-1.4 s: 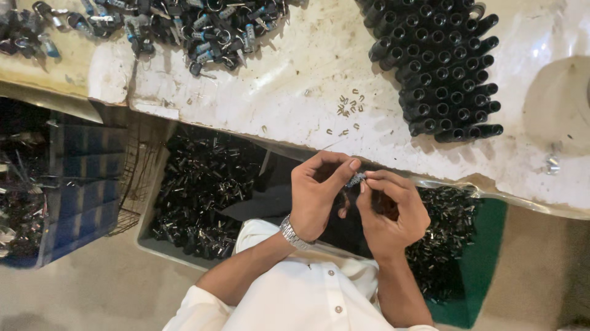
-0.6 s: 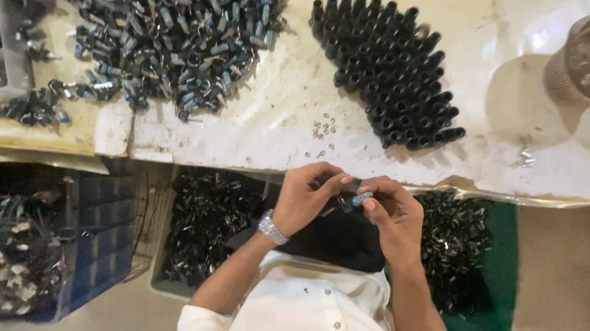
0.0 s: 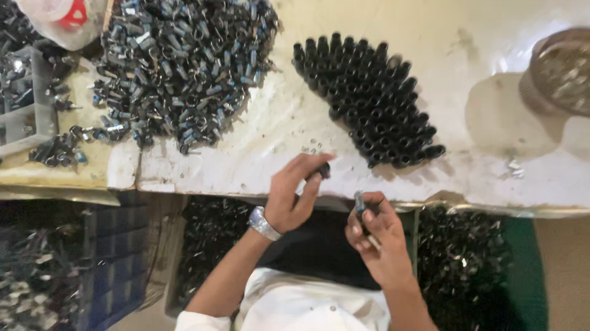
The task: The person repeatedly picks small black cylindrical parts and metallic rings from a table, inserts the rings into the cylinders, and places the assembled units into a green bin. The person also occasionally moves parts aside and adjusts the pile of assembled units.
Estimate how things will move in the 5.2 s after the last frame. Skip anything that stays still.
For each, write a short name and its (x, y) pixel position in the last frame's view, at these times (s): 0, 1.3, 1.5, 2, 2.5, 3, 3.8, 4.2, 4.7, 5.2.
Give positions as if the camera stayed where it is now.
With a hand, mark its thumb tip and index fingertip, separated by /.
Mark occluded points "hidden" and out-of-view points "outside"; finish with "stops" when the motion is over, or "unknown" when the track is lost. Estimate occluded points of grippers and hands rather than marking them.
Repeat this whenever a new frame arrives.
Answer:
lock cylinder with keys: hidden hidden (227, 126) (319, 214) (334, 230) (390, 217) (343, 223) (276, 242) hidden hidden
black cylindrical housing: hidden hidden hidden (340, 113) (340, 113) (340, 113) (328, 218) (251, 235) hidden hidden
lock cylinder with keys: hidden hidden hidden hidden hidden hidden hidden hidden (247, 99) (304, 194)
left hand: (314, 179)/(323, 157) (236, 113)/(222, 110) (237, 127)/(228, 116) (311, 212)/(321, 215) (328, 244)/(324, 225) (342, 127)/(332, 100) (328, 221)/(334, 208) (253, 235)/(248, 207) (245, 119)/(251, 105) (308, 197)/(300, 185)
right hand: (370, 213)/(364, 202) (357, 198)/(362, 196) (359, 199)/(361, 192) (330, 211)/(336, 208) (340, 233)/(344, 209) (393, 208)/(383, 201) (351, 229)/(352, 219) (308, 218)/(309, 214) (339, 186)/(339, 180) (335, 205)/(338, 202)

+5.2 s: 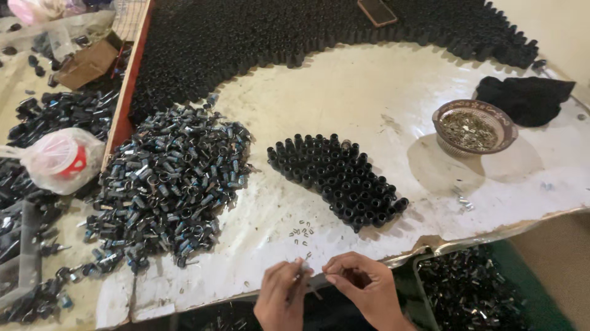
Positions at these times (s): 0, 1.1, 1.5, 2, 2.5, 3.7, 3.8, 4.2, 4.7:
lock cylinder with keys: (302, 273) (385, 248) (358, 250) (340, 299) hidden hidden hidden hidden hidden
black cylindrical housing: hidden (302, 179) (327, 252) (325, 293) hidden hidden hidden hidden hidden
lock cylinder with keys: hidden hidden hidden hidden hidden (226, 225) (268, 238) (331, 267) (349, 269)
left hand: (307, 275)/(297, 264) (309, 187)/(300, 175) (344, 260)/(332, 243) (322, 302)/(322, 271) (234, 326)/(243, 308) (240, 229)/(230, 217) (275, 244)/(262, 228) (329, 277)/(322, 258) (344, 291)/(344, 260)
right hand: (334, 276)/(336, 272) (385, 242)/(377, 238) (370, 252)/(361, 245) (330, 303)/(333, 292) (319, 279)/(311, 256) (340, 265)/(338, 257) (343, 263)/(340, 254) (341, 262)/(344, 257) (357, 263)/(351, 257)

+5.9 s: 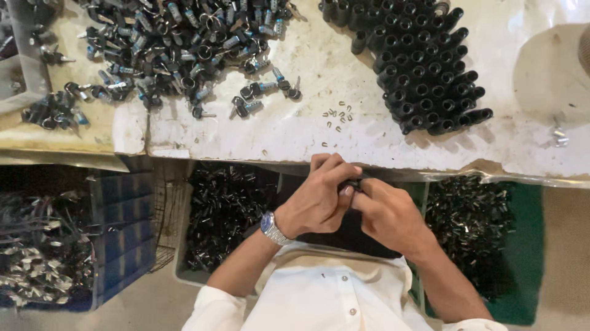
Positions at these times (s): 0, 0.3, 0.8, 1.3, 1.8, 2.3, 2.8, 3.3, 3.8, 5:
lock cylinder with keys: (357, 186) (291, 206) hidden hidden hidden hidden hidden hidden hidden hidden
black cylindrical housing: (347, 185) (266, 200) hidden hidden hidden hidden hidden hidden hidden hidden
lock cylinder with keys: (257, 89) (257, 89) (303, 126) (352, 166) (369, 177) (416, 170) (364, 182) hidden hidden hidden
black cylindrical housing: (359, 43) (359, 43) (359, 43) (359, 43) (359, 43) (354, 79) (356, 179) (229, 211) hidden hidden
lock cylinder with keys: (245, 107) (245, 107) (245, 107) (245, 107) (245, 107) (245, 107) (245, 107) (245, 107) (250, 110) (384, 161)
left hand: (347, 190)/(362, 175) (273, 200)/(266, 169) (268, 85)/(263, 70) (341, 164)/(349, 170) (357, 181)/(362, 174) (368, 81)/(349, 77) (353, 192)/(368, 173) (232, 205)/(239, 192) (256, 116)/(250, 101) (372, 176)/(384, 159)
right hand: (360, 190)/(358, 188) (332, 180)/(334, 167) (382, 159)/(389, 157) (366, 164)/(371, 158) (376, 181)/(376, 168) (422, 179)/(414, 163) (366, 201)/(364, 191) (333, 171)/(332, 146) (375, 155)/(382, 149) (389, 161)/(394, 157)

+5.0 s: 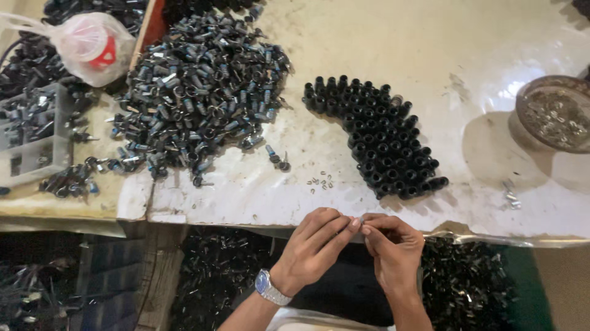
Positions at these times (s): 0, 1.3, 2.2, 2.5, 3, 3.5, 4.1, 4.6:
lock cylinder with keys: (360, 223) (387, 235) (237, 259) hidden hidden hidden hidden hidden
black cylindrical housing: hidden (329, 167) (226, 270) hidden hidden hidden hidden hidden
lock cylinder with keys: (277, 159) (277, 159) (277, 159) (273, 158) (338, 225) (347, 246) (415, 243) (377, 231)
black cylindrical housing: hidden hidden hidden hidden hidden hidden (350, 138) (328, 159)
left hand: (348, 238)/(355, 221) (329, 171)/(339, 158) (225, 270)/(230, 248) (277, 166)/(267, 161) (330, 227)/(340, 218) (337, 256)/(340, 239) (347, 145)/(347, 127) (345, 165)/(326, 159)
right hand: (365, 224)/(369, 221) (395, 236)/(387, 226) (310, 225)/(309, 200) (337, 212)/(334, 206) (356, 228)/(360, 219) (355, 256)/(361, 232) (417, 238)/(407, 233) (381, 240)/(379, 221)

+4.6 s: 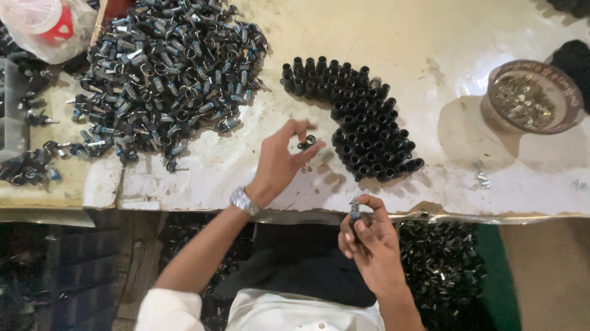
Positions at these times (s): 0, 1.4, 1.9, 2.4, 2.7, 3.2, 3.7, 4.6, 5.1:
lock cylinder with keys: (227, 124) (224, 120) (314, 218) (325, 228) (357, 226) (357, 218) (319, 236) hidden hidden
black cylindrical housing: hidden hidden hidden hidden hidden (340, 208) (309, 227) hidden hidden
lock cylinder with keys: hidden hidden hidden hidden hidden hidden hidden (258, 108) (312, 223)
left hand: (323, 147)/(305, 142) (233, 134)/(230, 120) (308, 216)/(311, 215) (319, 241)/(314, 231) (325, 156)/(327, 141) (325, 215)/(344, 189) (306, 238)/(299, 201) (258, 117)/(249, 109) (303, 217)/(317, 220)
right hand: (359, 221)/(357, 203) (350, 214)/(350, 208) (333, 221)/(337, 212) (334, 236)/(343, 220) (362, 231)/(366, 221) (368, 228)/(360, 220) (318, 228)/(321, 218) (346, 211)/(346, 203) (324, 221)/(328, 213)

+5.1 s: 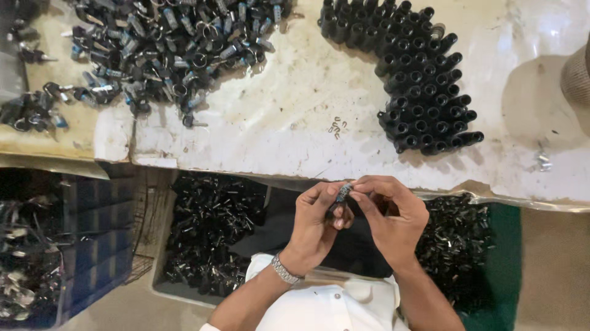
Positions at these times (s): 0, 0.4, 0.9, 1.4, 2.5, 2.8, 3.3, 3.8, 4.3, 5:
lock cylinder with keys: (342, 195) (355, 196) (401, 206) (418, 188) hidden hidden hidden hidden hidden hidden
lock cylinder with keys: hidden hidden hidden hidden hidden hidden (263, 43) (355, 166) (368, 196) (404, 189)
left hand: (332, 187)/(346, 191) (347, 203)/(345, 199) (390, 169)/(391, 164) (381, 131)/(377, 115) (221, 222)/(228, 195) (255, 143)/(271, 124) (267, 50)/(261, 33) (343, 165)/(351, 163) (358, 204)/(360, 193) (389, 155)/(385, 134)
right hand: (357, 194)/(363, 187) (362, 202)/(369, 196) (410, 208)/(410, 199) (421, 198)/(420, 169) (338, 162)/(346, 136) (343, 148)/(351, 136) (370, 160)/(366, 153) (365, 166)/(370, 161) (368, 201)/(373, 174) (411, 199)/(406, 174)

